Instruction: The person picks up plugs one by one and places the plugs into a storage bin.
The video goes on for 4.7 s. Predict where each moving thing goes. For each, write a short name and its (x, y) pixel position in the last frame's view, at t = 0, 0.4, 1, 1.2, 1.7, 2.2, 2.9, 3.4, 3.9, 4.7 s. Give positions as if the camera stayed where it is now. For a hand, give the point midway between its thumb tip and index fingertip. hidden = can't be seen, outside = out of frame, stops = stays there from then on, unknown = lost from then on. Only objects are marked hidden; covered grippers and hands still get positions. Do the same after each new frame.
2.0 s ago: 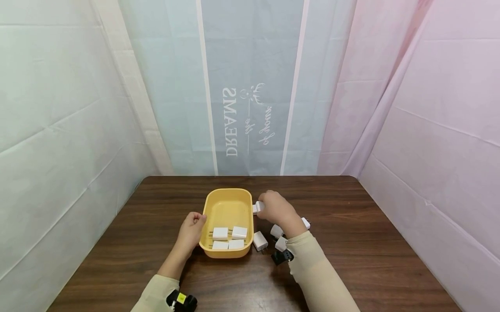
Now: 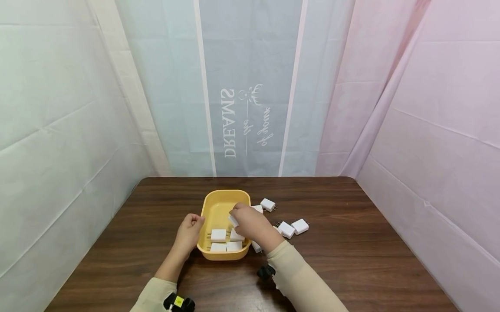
right hand: (236, 223) (237, 223) (236, 221) (236, 222) (236, 222) (236, 223) (236, 223) (236, 223) (236, 220) (253, 208)

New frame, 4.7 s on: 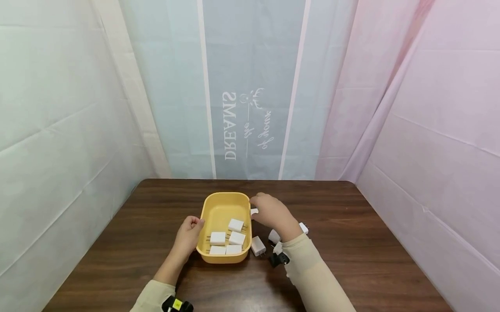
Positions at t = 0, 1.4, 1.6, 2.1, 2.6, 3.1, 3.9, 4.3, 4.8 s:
white charger plug: hidden (266, 207) (266, 207) (266, 207) (266, 207) (267, 202) (261, 198) (255, 199) (247, 202)
right hand: (253, 212) (271, 206) (271, 207) (272, 209) (272, 210) (274, 204) (267, 201) (262, 200) (252, 204)

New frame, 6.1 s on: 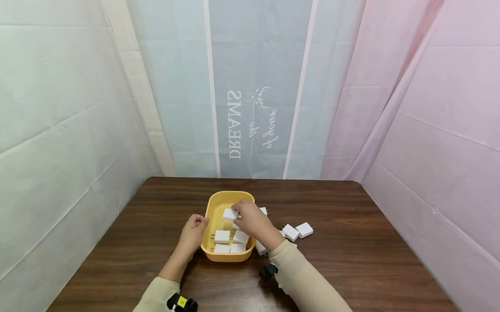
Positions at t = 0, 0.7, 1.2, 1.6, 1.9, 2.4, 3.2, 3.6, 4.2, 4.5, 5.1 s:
white charger plug: (230, 214) (225, 220) (222, 220) (220, 220) (220, 222) stops
right hand: (235, 217) (231, 222) (227, 222) (225, 222) (225, 223) (225, 224) (225, 226) (226, 227) (226, 226) stops

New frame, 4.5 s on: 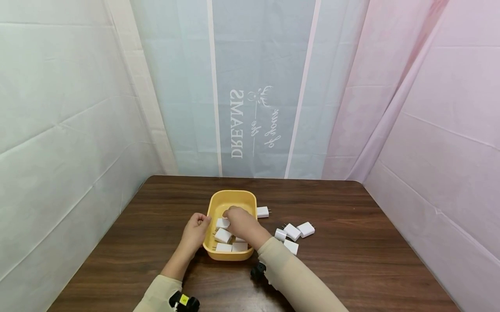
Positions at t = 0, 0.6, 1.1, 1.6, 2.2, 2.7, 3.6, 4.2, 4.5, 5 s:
right hand: (228, 224) (230, 221) (235, 218) (244, 211) (251, 208) (257, 206) (261, 209) stops

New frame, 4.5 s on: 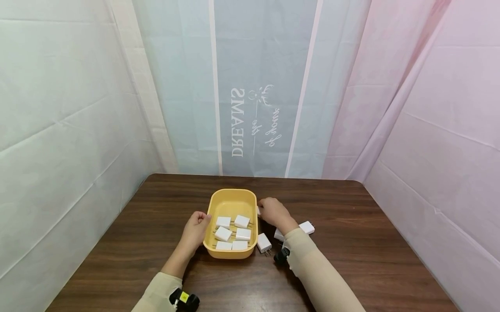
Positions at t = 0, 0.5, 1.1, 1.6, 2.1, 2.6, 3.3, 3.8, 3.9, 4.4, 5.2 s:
white charger plug: (259, 211) (260, 210) (262, 205) (261, 201) (255, 201) (248, 203) (240, 206) (238, 207) stops
right hand: (261, 211) (261, 210) (267, 207) (266, 202) (259, 202) (253, 203) (246, 207) stops

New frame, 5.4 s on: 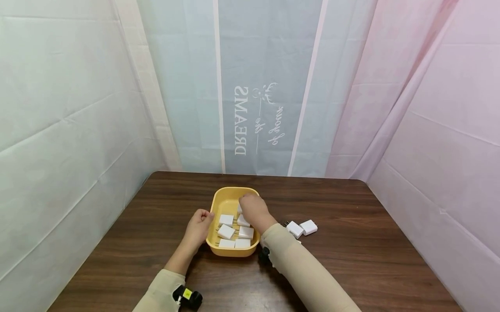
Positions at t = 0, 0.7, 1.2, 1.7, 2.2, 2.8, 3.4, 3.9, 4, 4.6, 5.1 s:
right hand: (245, 207) (247, 208) (247, 208) (247, 207) (249, 205) (257, 208) (263, 214) (268, 226) (269, 228) (269, 239) (268, 243)

